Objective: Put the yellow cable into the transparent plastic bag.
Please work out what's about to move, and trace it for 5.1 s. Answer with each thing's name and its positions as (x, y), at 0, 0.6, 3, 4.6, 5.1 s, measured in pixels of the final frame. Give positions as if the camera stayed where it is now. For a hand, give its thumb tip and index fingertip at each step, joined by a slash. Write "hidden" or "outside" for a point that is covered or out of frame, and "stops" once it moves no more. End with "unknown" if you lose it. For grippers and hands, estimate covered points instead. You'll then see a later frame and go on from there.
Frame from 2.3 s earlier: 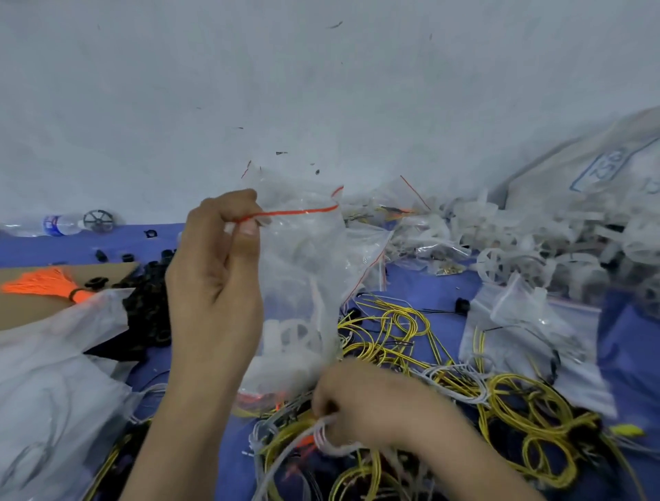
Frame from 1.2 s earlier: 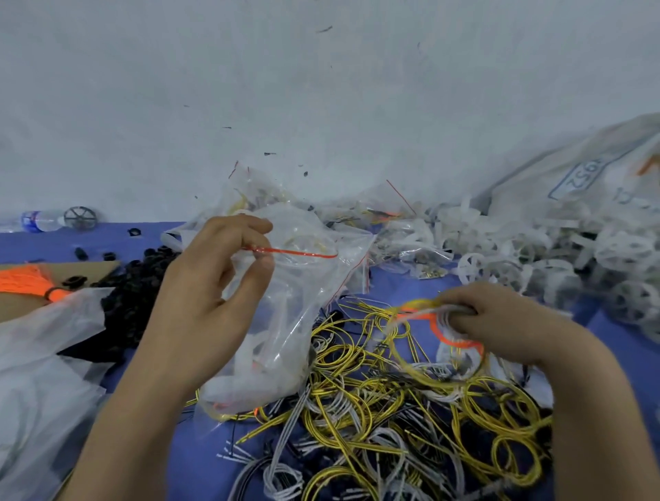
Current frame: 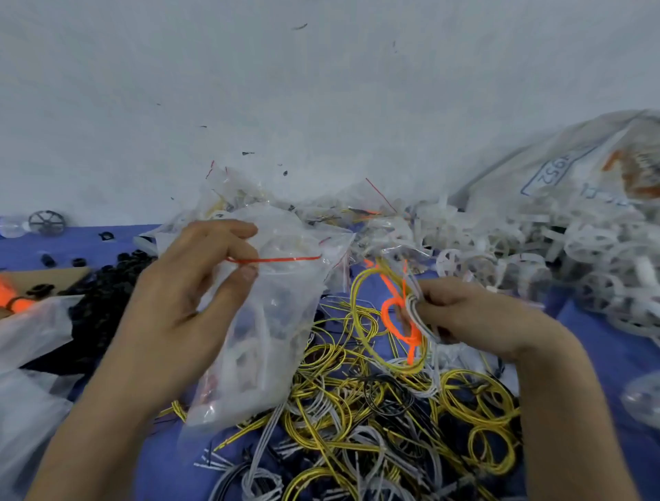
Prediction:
clear zip bag with red seal: (263, 331) (263, 335) (308, 352) (281, 332) (336, 285)
yellow, orange and gray cable bundle: (394, 315) (376, 383) (185, 422) stops
yellow and orange cable bundle: hidden hidden (304, 392) (288, 366) (335, 294)
left hand: (249, 264)/(262, 264) (255, 267)/(268, 264) (262, 267)/(284, 252) (198, 246)/(202, 224) (220, 223)/(238, 200)
right hand: (403, 304)/(410, 323) (392, 371)/(395, 354) (332, 276)/(332, 280) (304, 337)/(292, 344) unknown

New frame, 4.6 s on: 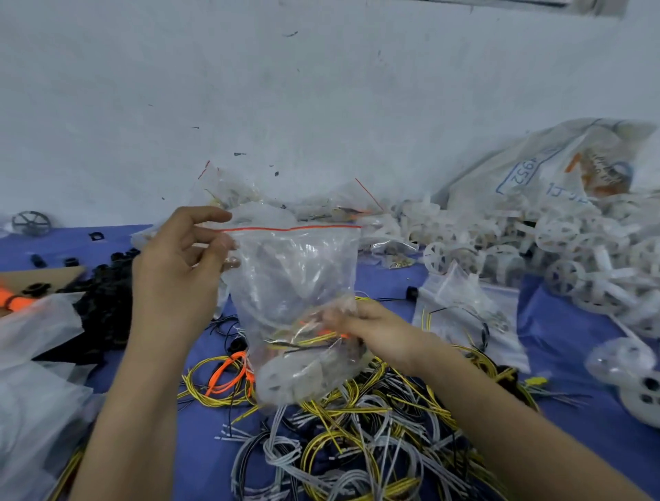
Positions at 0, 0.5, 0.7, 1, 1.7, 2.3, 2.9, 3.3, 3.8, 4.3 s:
clear zip bag with red seal: (299, 310) (342, 271) (360, 255) (387, 231) (354, 298) (360, 327) (358, 321) (354, 326) (357, 328) (347, 325)
yellow and orange cable bundle: (306, 339) (342, 280) (356, 256) (378, 221) (357, 326) (367, 337) (368, 338) (367, 339) (367, 340) (361, 341)
left hand: (224, 234)/(231, 213) (253, 211)/(268, 191) (271, 218)/(291, 202) (313, 215)/(323, 218) (332, 241)/(338, 237) (331, 263)/(344, 254) (342, 274)/(326, 265) (350, 260)/(342, 264) (354, 265)/(349, 269) (333, 271)/(325, 277)

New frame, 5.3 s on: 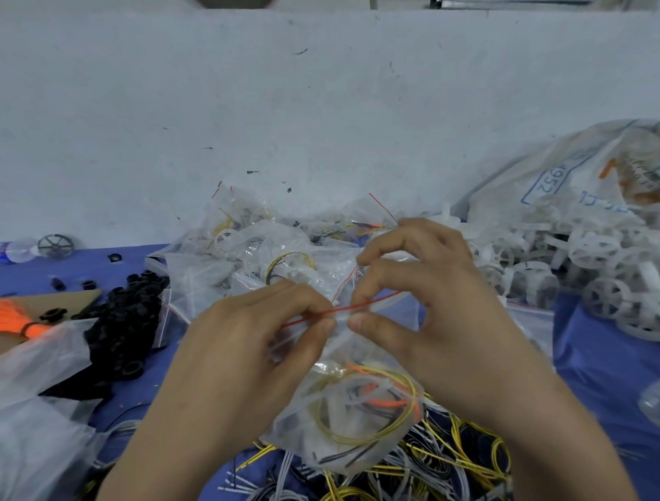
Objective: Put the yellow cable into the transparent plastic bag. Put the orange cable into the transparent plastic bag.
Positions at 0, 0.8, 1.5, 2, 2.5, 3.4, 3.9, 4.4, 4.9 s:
clear zip bag with red seal: (351, 387) (344, 372) (345, 356) (308, 235) (240, 216) stops
yellow and orange cable bundle: (366, 403) (366, 399) (361, 385) (318, 221) (243, 221) stops
clear zip bag with red seal: hidden hidden hidden outside (73, 397) (268, 315) (338, 286) (308, 289) (188, 306)
coiled gray cable: hidden hidden hidden hidden hidden (331, 323) (374, 300) (380, 306) (359, 334)
left hand: (337, 322)/(331, 336) (309, 325)/(290, 333) (223, 305)/(228, 317) (102, 412)/(116, 386) (60, 378)/(75, 345) (193, 276)/(197, 260) (262, 333)/(273, 343) (247, 319)/(250, 312) (91, 285)/(96, 290)
right hand: (336, 318)/(348, 321) (387, 291)/(413, 288) (351, 341)/(340, 348) (350, 218)/(333, 241) (369, 249)/(338, 256) (312, 315)/(298, 321) (356, 285)/(333, 260) (361, 287)/(340, 271) (349, 280)/(325, 304)

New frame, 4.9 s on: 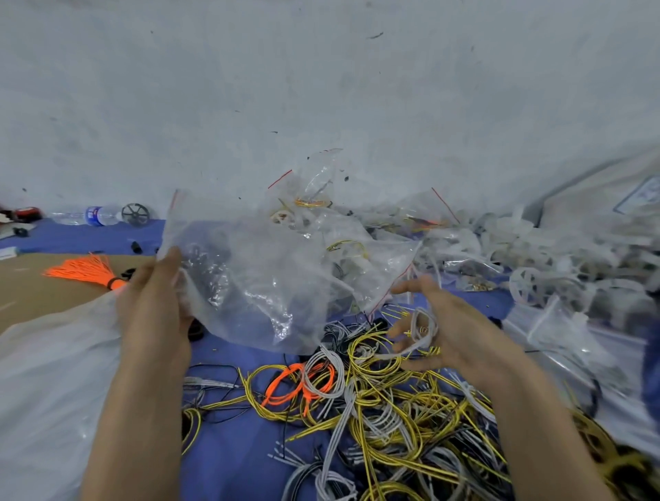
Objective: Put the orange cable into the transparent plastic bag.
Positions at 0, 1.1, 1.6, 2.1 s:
clear zip bag with red seal: (253, 279) (258, 268) (265, 252) (234, 229)
coiled gray cable: (421, 331) (396, 308) hidden hidden
yellow and gray cable bundle: hidden hidden (372, 341) (394, 267)
left hand: (175, 248)/(180, 253) (207, 235)/(197, 263) (209, 224)/(196, 241) (166, 217)/(158, 239)
right hand: (415, 273)/(387, 295) (392, 310)/(394, 322) (363, 339)/(347, 339) (400, 273)/(397, 266)

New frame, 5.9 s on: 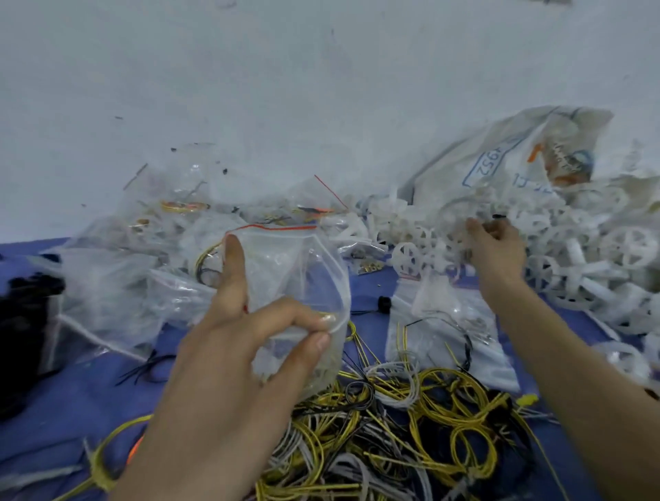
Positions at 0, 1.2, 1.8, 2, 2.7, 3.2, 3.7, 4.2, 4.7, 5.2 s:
clear zip bag with red seal: hidden (324, 346) (319, 317) (319, 322) (148, 368) (153, 371) (161, 361) (226, 369) (218, 419) (195, 367)
yellow and gray cable bundle: hidden (310, 385) (255, 395) (243, 397) (210, 404) (214, 395) (207, 404) (183, 482) outside (172, 495)
white plastic spoked reel: hidden (354, 255) (353, 314) (318, 368) (193, 407) (171, 404) (166, 403) (204, 439) (178, 484) (159, 451)
small clear parts bag: hidden hidden hidden hidden (285, 288) (293, 286) (323, 248) (281, 83) (275, 361) (226, 362)

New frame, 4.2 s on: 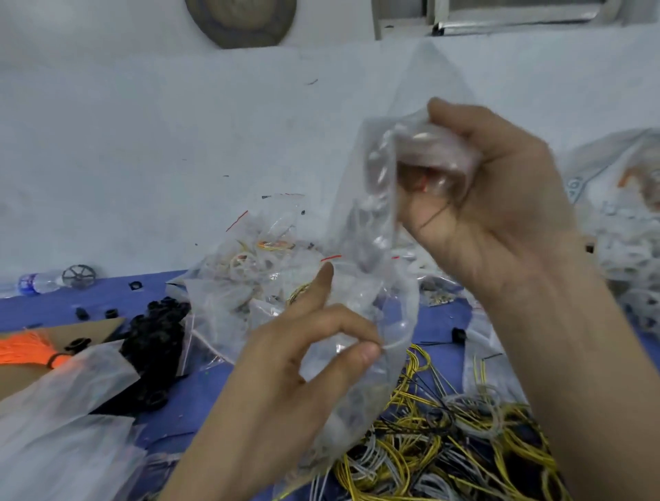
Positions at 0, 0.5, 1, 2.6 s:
clear zip bag with red seal: (356, 367) (357, 399) (320, 369) (374, 311)
yellow and gray cable bundle: (335, 439) (321, 459) (311, 462) (392, 371)
white plastic spoked reel: (345, 413) (336, 437) (300, 428) (380, 349)
small clear parts bag: (397, 181) (380, 370) (342, 368) (374, 317)
left hand: (390, 362)/(387, 347) (370, 351)/(381, 347) (280, 301)/(277, 309) (188, 433)/(187, 412)
right hand: (423, 109)/(431, 113) (353, 374)/(372, 369) (379, 306)/(398, 295) (406, 228)/(406, 240)

